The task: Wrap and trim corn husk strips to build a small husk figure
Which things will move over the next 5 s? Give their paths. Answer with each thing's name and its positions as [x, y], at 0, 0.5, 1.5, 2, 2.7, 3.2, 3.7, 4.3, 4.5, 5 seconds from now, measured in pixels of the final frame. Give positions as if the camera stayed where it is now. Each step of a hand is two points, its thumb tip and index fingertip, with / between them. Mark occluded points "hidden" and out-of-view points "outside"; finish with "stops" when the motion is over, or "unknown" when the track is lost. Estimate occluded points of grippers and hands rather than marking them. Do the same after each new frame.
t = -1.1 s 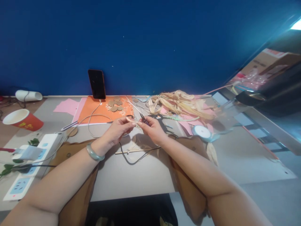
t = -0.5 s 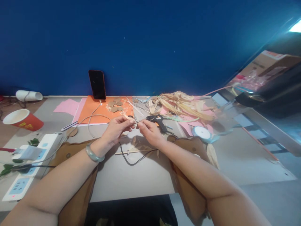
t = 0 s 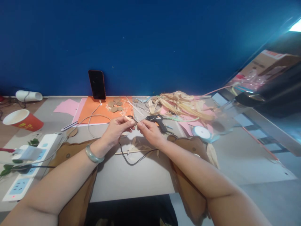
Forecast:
small black thread snips: [137, 122] [137, 123] [137, 124] [137, 124] [142, 119] [144, 119] [142, 121] [137, 123] stops
left hand: [135, 122]/[134, 125] [137, 123]/[136, 129] [138, 127]/[133, 133] [139, 127]/[133, 133] [136, 132]/[134, 135] [135, 125]/[132, 126] [134, 121]/[130, 123] stops

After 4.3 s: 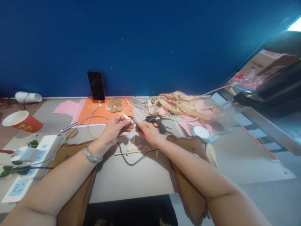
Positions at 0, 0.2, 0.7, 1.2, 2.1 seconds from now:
left hand: [132, 120]/[129, 122] [132, 120]/[129, 122] [132, 121]/[129, 123] [132, 121]/[129, 123] [139, 126]/[135, 130]

